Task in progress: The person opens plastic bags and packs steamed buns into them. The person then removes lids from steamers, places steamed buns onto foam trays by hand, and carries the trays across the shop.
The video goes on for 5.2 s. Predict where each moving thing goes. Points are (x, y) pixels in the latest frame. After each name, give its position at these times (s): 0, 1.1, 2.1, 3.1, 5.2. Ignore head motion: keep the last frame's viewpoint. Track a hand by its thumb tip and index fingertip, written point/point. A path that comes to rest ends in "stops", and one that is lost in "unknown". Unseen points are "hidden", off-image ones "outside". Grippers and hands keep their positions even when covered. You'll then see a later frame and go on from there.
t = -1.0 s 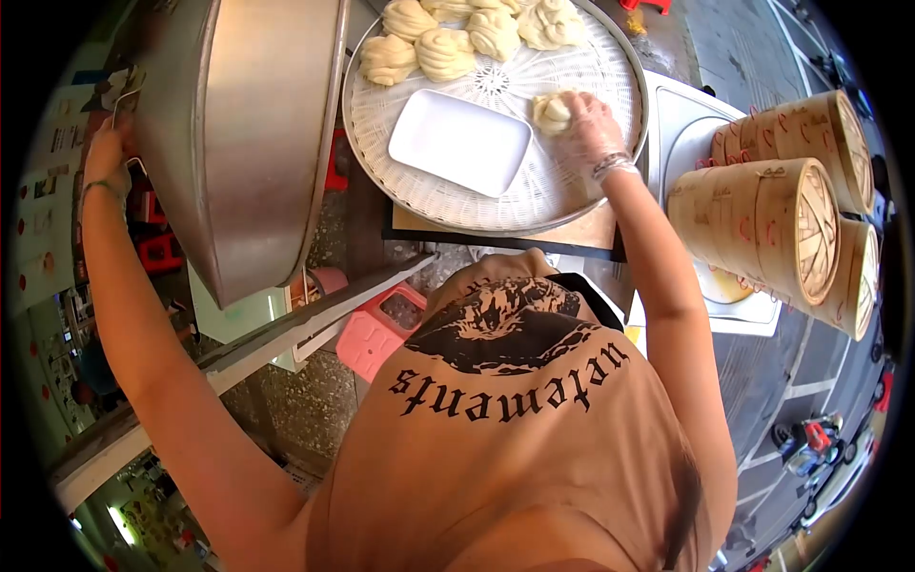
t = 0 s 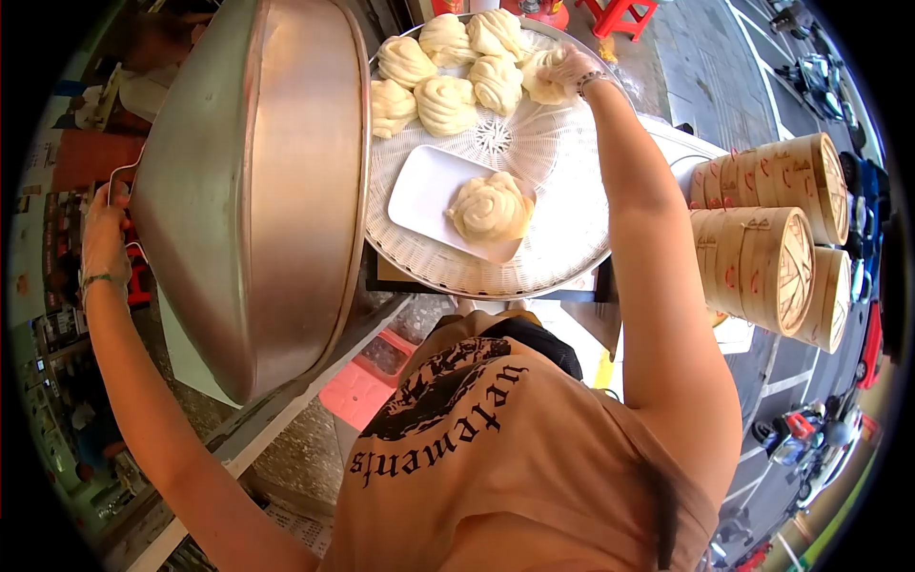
large metal steamer lid: (250, 193) (269, 217) (259, 195) (272, 202) (510, 165)
white foam tray: (455, 204) (455, 204) (455, 204) (455, 204) (700, 321)
spiral steamed bun: (490, 207) (490, 207) (490, 207) (490, 207) (736, 350)
knotted steamed bun: (546, 74) (427, 200) (427, 200) (427, 200) (705, 301)
left hand: (118, 200)/(121, 183) (119, 181)/(121, 168) (117, 194)/(118, 178) (129, 187)/(133, 175) (516, 55)/(504, 49)
right hand: (540, 71)/(559, 55) (489, 174)/(484, 165) (435, 51)/(432, 0) (399, 88)/(408, 62) (729, 370)/(735, 350)

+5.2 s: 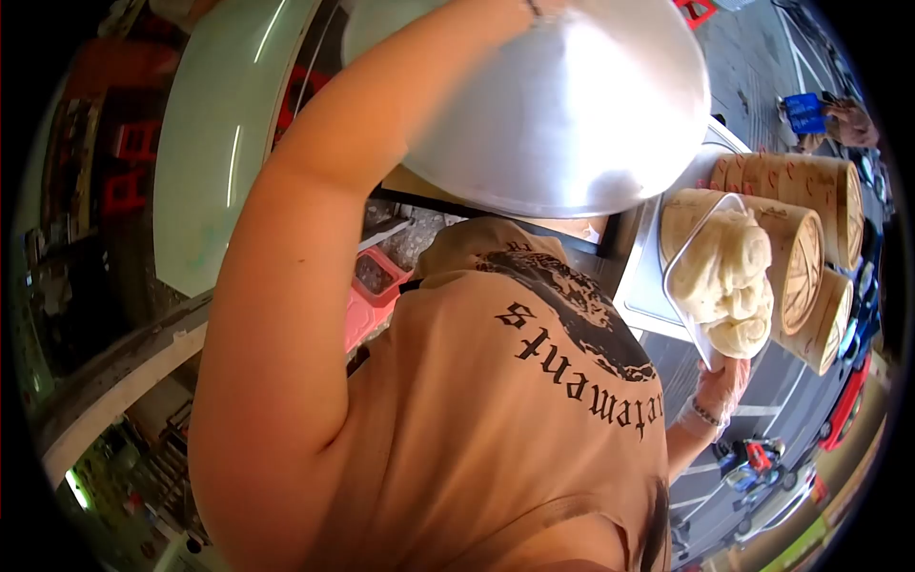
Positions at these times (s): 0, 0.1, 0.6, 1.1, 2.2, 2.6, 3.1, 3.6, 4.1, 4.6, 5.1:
large metal steamer lid: (543, 86) (543, 96) (524, 55) (524, 55) hidden hidden hidden hidden hidden hidden hidden
white foam tray: (708, 283) (706, 265) (622, 210) (360, 481) outside outside outside outside outside outside outside
spiral steamed bun: (739, 323) (742, 306) (696, 223) (353, 485) outside outside outside outside outside outside outside
knotted steamed bun: (719, 257) (720, 239) (594, 198) (355, 517) outside outside outside outside outside outside outside
left hand: outside outside (464, 114)/(467, 72) (356, 509)/(352, 481) outside/(350, 571) outside outside outside outside outside outside/(281, 570)
right hand: (732, 338)/(738, 322) (737, 327)/(743, 312) (705, 235)/(698, 206) (377, 434)/(362, 417) (322, 560)/(325, 557) outside outside outside outside outside (272, 569)/(273, 567)

